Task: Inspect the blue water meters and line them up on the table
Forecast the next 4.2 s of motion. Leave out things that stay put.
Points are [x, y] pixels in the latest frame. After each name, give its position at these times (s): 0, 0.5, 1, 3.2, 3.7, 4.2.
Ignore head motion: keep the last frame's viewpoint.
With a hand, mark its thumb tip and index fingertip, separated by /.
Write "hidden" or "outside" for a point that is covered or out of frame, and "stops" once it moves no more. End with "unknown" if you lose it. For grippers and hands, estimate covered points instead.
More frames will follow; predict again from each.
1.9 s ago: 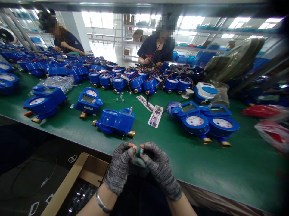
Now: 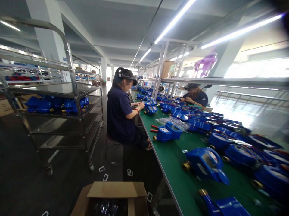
blue water meter: [226, 208] [226, 208] [226, 208] hidden hidden outside

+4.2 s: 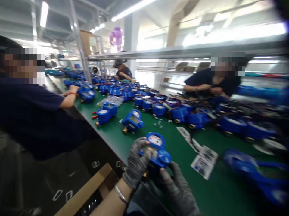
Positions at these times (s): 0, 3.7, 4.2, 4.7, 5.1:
left hand: [153, 149]/[152, 145] [161, 203]/[162, 208] [126, 181]/[125, 181] [124, 180]/[123, 179] [123, 181]/[122, 180]
right hand: [165, 175]/[165, 164] outside outside [209, 202]/[214, 210] [212, 206]/[216, 211]

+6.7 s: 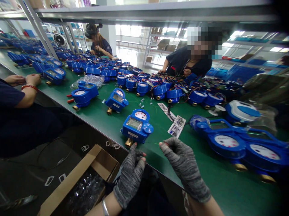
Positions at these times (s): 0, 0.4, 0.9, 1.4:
small plastic seal with green wire: [172, 161] [169, 160] [164, 158] [163, 164]
left hand: [143, 158]/[136, 144] [146, 152]/[144, 155] [153, 168]/[154, 170] [156, 161]/[154, 159]
right hand: [160, 144]/[163, 149] [157, 142]/[158, 144] [161, 161]/[158, 153] [163, 166]/[161, 159]

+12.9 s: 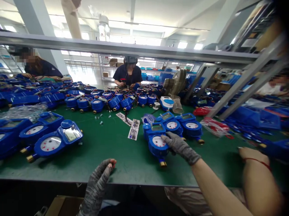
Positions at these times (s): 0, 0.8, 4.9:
blue water meter: [156, 140] [106, 153] [108, 153]
left hand: [113, 165]/[112, 159] [100, 147]/[95, 139] [101, 145]/[93, 137]
right hand: [161, 135]/[160, 134] [151, 135]/[149, 134] unknown

